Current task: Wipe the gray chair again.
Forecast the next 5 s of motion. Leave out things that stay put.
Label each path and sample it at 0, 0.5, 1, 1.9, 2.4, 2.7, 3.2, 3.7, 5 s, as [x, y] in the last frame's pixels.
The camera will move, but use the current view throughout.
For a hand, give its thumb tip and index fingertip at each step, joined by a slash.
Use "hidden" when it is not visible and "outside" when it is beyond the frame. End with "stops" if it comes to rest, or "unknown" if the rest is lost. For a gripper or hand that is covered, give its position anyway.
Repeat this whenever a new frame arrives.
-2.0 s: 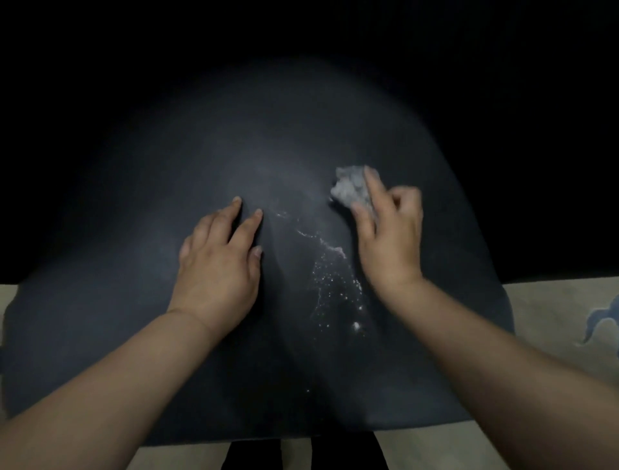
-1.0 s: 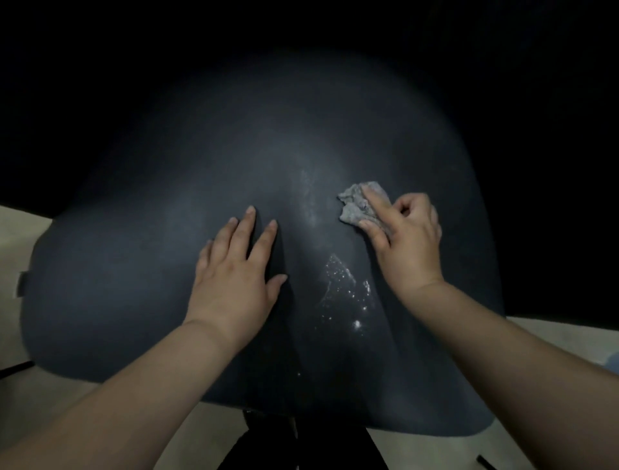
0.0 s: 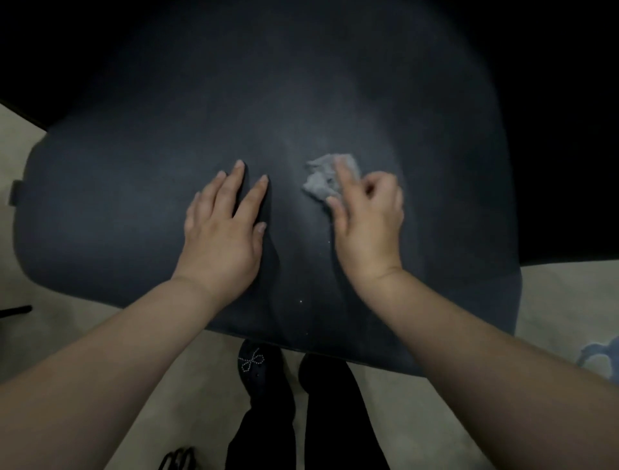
crumpled gray cloth: [331, 177] [316, 210] [304, 196] [270, 265] [270, 262] [340, 263] [309, 200] [284, 175] [242, 160]
left hand: [259, 223]/[257, 177] [255, 237]/[253, 192] [223, 258]/[220, 212] [208, 270]/[205, 226] [203, 270]/[198, 226] [242, 288]/[242, 239] [225, 261]/[214, 215] [252, 212]/[234, 166] [181, 214]/[161, 171]
right hand: [335, 198]/[341, 160] [314, 231]/[328, 191] [305, 217]/[312, 178] [261, 289]/[285, 252] [265, 285]/[288, 251] [327, 284]/[355, 254] [302, 221]/[320, 183] [288, 194]/[290, 156] [244, 185]/[246, 145]

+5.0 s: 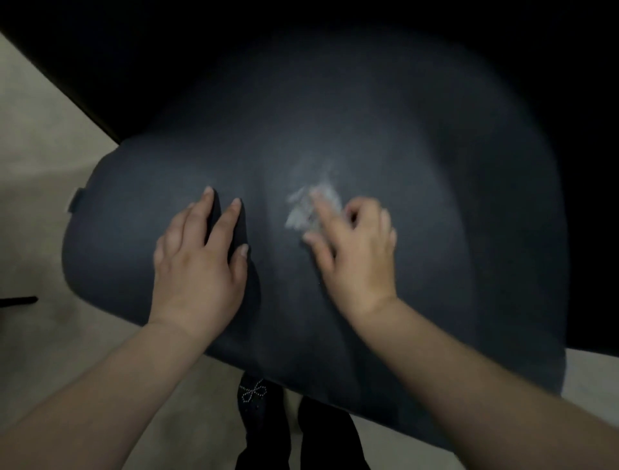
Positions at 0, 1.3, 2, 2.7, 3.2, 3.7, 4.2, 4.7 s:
crumpled gray cloth: [312, 206] [278, 275] [488, 47] hidden hidden hidden hidden hidden
left hand: [240, 249]/[228, 203] [157, 251]/[150, 212] outside unknown
right hand: [311, 232]/[318, 192] [288, 290]/[268, 263] [515, 68]/outside unknown

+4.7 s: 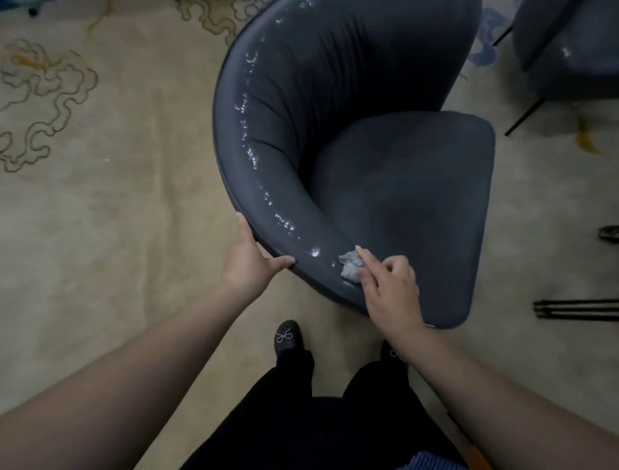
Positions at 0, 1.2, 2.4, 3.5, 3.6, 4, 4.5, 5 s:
crumpled gray cloth: [354, 267] [312, 258] [287, 234] [247, 168] [251, 187] [243, 155] [245, 149] [249, 157]
left hand: [295, 259]/[256, 213] [290, 254]/[229, 204] [238, 189]/[215, 152] [229, 163]/[213, 130] [226, 153]/[215, 125] [215, 132]/[211, 118] [216, 138]/[209, 122] [217, 140]/[211, 121]
right hand: [363, 269]/[360, 244] [309, 268]/[310, 241] [280, 243]/[293, 204] [243, 178]/[253, 143] [246, 195]/[254, 161] [241, 159]/[251, 130] [244, 154]/[249, 124] [246, 166]/[243, 135]

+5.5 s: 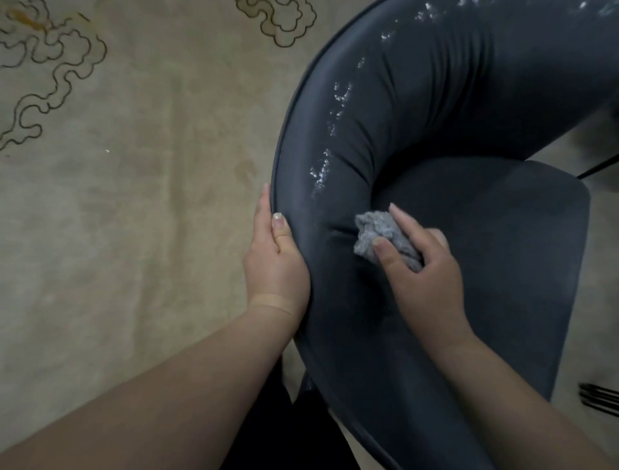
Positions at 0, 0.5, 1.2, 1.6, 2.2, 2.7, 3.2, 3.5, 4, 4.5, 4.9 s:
crumpled gray cloth: [383, 238] [345, 264] [359, 225] [367, 220] [324, 240] [311, 203] [310, 177] [308, 202] [281, 181] [371, 123] [335, 117]
left hand: [274, 216]/[266, 182] [275, 216]/[268, 185] [273, 214]/[267, 183] [274, 215]/[265, 183] [274, 216]/[266, 184] [274, 217]/[265, 183] [274, 216]/[265, 181] [274, 215]/[266, 183] [276, 216]/[268, 184] [283, 121]/[282, 99] [289, 85]/[300, 99]
right hand: [378, 240]/[392, 201] [331, 265]/[343, 241] [346, 223]/[358, 220] [357, 215]/[370, 216] [321, 244]/[332, 200] [311, 202]/[320, 156] [310, 176]/[316, 135] [307, 204]/[310, 160] [269, 189]/[266, 160] [370, 123]/[383, 95] [331, 118]/[351, 82]

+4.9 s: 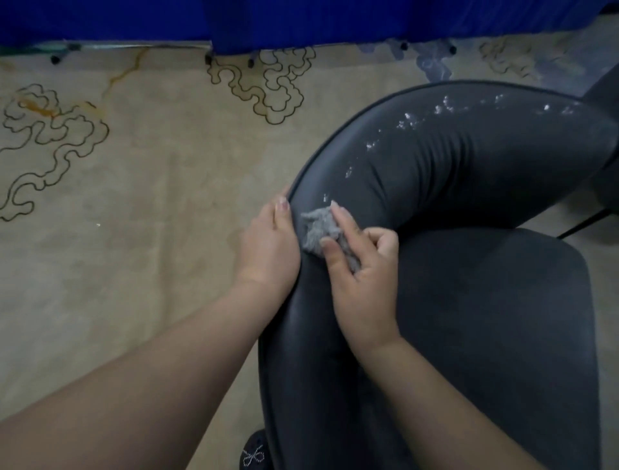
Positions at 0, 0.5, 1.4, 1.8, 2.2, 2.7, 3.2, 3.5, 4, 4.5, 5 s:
crumpled gray cloth: [325, 233] [319, 212] [332, 185] [328, 208] [333, 177] [366, 139] [386, 116] [385, 125] [423, 95] [421, 105] [421, 100]
left hand: [277, 197]/[289, 202] [277, 202]/[290, 189] [278, 202]/[288, 187] [278, 199]/[287, 185] [300, 161]/[307, 166] [328, 132]/[340, 128] [339, 130]/[345, 118] [365, 107]/[368, 103] [380, 104]/[385, 86] [380, 108]/[382, 90] [379, 107]/[379, 92]
right hand: [321, 235]/[340, 198] [316, 212]/[338, 174] [328, 188]/[344, 151] [326, 212]/[344, 175] [333, 178]/[357, 146] [362, 138]/[384, 110] [385, 116]/[403, 91] [387, 123]/[403, 104] [417, 96]/[434, 74] [416, 106]/[433, 88] [411, 103]/[430, 82]

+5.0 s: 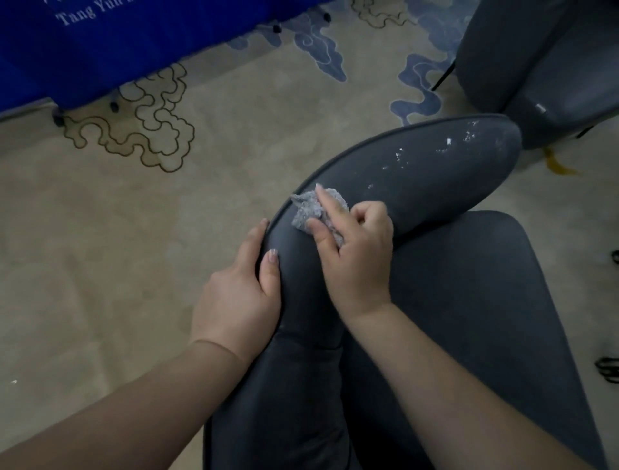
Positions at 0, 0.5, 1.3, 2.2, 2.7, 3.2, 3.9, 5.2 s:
crumpled gray cloth: [317, 211] [316, 202] [330, 196] [433, 142] [425, 141] [390, 152] [488, 140] [455, 134]
left hand: [271, 254]/[265, 217] [273, 252]/[266, 217] [270, 251]/[269, 219] [355, 138]/[348, 164] [356, 140]/[351, 164] [354, 142]/[350, 163] [425, 127]/[441, 111] [428, 124]/[442, 113]
right hand: [308, 220]/[319, 185] [308, 203]/[315, 173] [327, 193]/[339, 166] [437, 141]/[454, 122] [423, 139]/[442, 121] [386, 153]/[401, 131] [495, 141]/[512, 134] [449, 133]/[475, 122]

